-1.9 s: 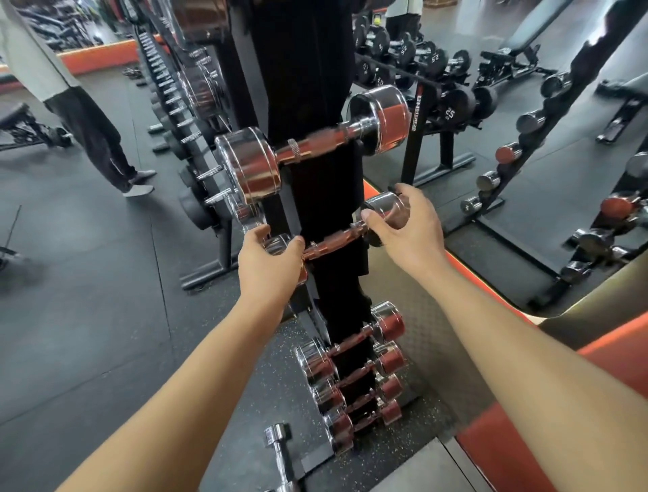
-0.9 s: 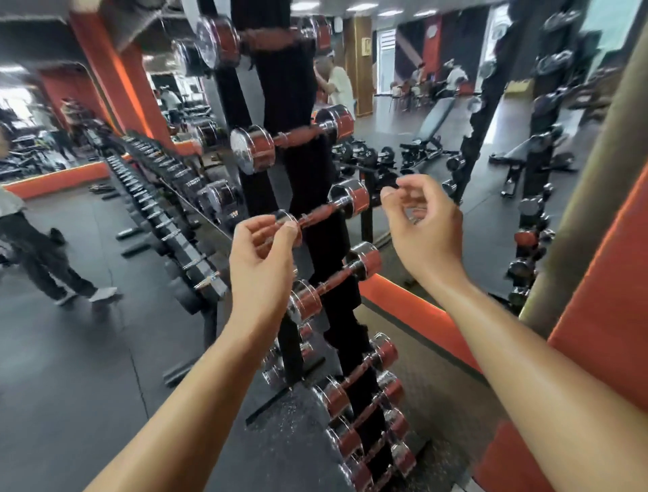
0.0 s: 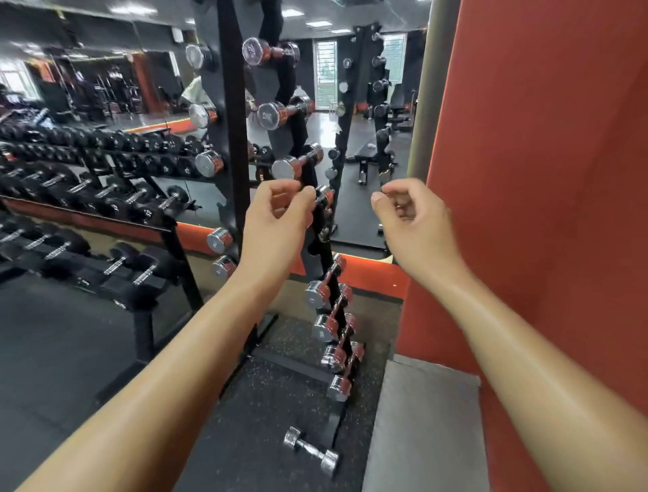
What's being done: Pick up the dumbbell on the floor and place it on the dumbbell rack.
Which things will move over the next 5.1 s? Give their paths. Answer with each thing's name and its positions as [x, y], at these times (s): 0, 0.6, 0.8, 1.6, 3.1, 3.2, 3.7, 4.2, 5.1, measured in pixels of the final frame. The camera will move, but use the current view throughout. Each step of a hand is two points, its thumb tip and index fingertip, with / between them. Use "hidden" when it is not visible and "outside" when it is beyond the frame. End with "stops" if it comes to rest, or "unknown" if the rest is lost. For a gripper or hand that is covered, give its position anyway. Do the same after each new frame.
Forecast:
chrome dumbbell: hidden outside outside outside outside outside outside [8, 82] [123, 123]
left hand: [309, 185]/[304, 182] outside outside outside outside outside outside outside [123, 119]/[118, 123]
right hand: [377, 193]/[378, 192] outside outside outside [42, 225]/[68, 219] outside/[17, 154] outside [37, 83]/[49, 78] [121, 125]/[131, 137]

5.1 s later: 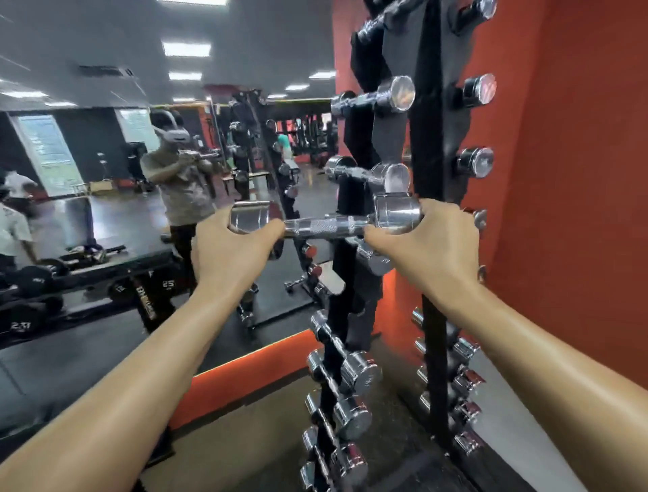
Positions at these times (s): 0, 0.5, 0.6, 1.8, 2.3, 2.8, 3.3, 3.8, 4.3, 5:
chrome dumbbell: [324, 226] [318, 286] [321, 291] [343, 295] [351, 312] stops
left hand: [278, 223]/[263, 235] [295, 269]/[290, 264] [302, 275]/[298, 271] [333, 279]/[331, 263] [315, 266]/[314, 257] [367, 283]/[370, 276] [496, 336]/[494, 327] [642, 263]/outside outside [593, 384]/[588, 375]
right hand: [371, 224]/[400, 240] [349, 296]/[371, 312] [351, 303]/[367, 321] [346, 300]/[375, 317] [398, 290]/[401, 296] [480, 304]/[476, 306] [622, 318]/[616, 322] outside outside [605, 341]/[596, 339]

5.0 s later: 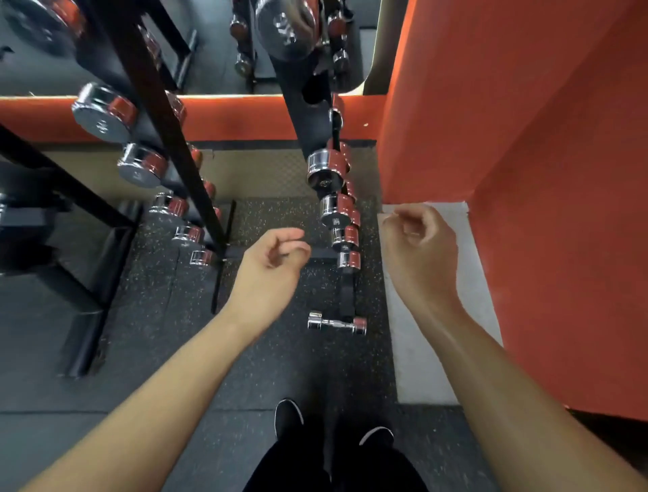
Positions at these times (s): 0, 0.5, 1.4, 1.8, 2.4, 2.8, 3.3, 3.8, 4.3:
chrome dumbbell: [337, 324] [337, 324] [337, 323] [352, 316] [594, 106] outside outside outside [344, 53]
left hand: [304, 248]/[307, 236] [334, 317]/[327, 309] [324, 318]/[315, 317] [336, 314]/[326, 313] [560, 98]/[490, 92] outside outside outside/[386, 37] [357, 52]/[334, 86]
right hand: [390, 215]/[392, 209] [365, 321]/[377, 309] [349, 325]/[362, 319] [369, 317]/[376, 309] outside outside outside outside [372, 2]/outside

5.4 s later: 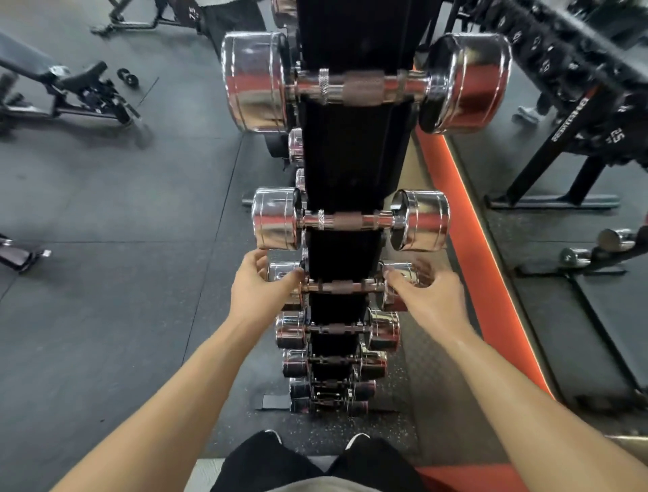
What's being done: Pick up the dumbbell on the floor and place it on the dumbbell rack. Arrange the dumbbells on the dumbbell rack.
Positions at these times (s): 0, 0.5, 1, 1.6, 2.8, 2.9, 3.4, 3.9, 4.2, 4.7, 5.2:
left hand: [303, 268]/[267, 249] [219, 247]/[209, 210] outside outside unknown
right hand: [384, 269]/[408, 258] [434, 267]/[447, 252] unknown

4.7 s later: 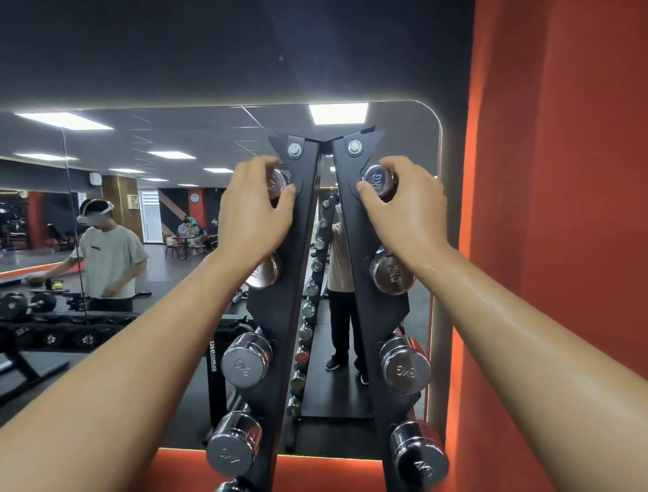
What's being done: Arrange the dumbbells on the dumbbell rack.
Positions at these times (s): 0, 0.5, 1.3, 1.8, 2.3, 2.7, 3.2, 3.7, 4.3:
left hand: [290, 186]/[274, 161] [275, 215]/[250, 183] [294, 171]/[261, 186] [303, 240]/[250, 208] [278, 290]/[239, 246] [283, 270]/[254, 260] [275, 283]/[266, 246] [272, 240]/[250, 281] [249, 301]/[245, 307]
right hand: [364, 179]/[377, 168] [370, 209]/[389, 166] [361, 186]/[390, 188] [350, 220]/[388, 202] [374, 286]/[400, 249] [374, 285]/[403, 253] [384, 293]/[371, 263] [392, 296]/[368, 264] [374, 308]/[411, 250]

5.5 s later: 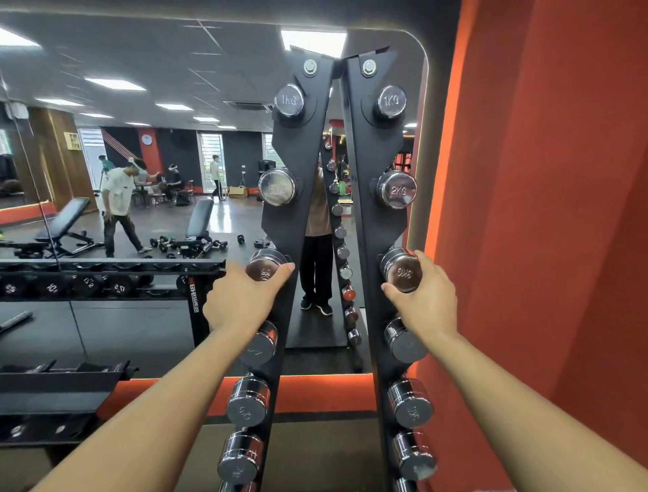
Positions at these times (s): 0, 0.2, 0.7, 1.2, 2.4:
left hand: [293, 260]/[246, 276] [276, 247]/[257, 289] [260, 246]/[280, 279] [263, 245]/[284, 286] [253, 242]/[265, 274]
right hand: [387, 284]/[415, 251] [387, 283]/[415, 250] [388, 287]/[413, 251] [398, 287]/[402, 246] [385, 282]/[406, 249]

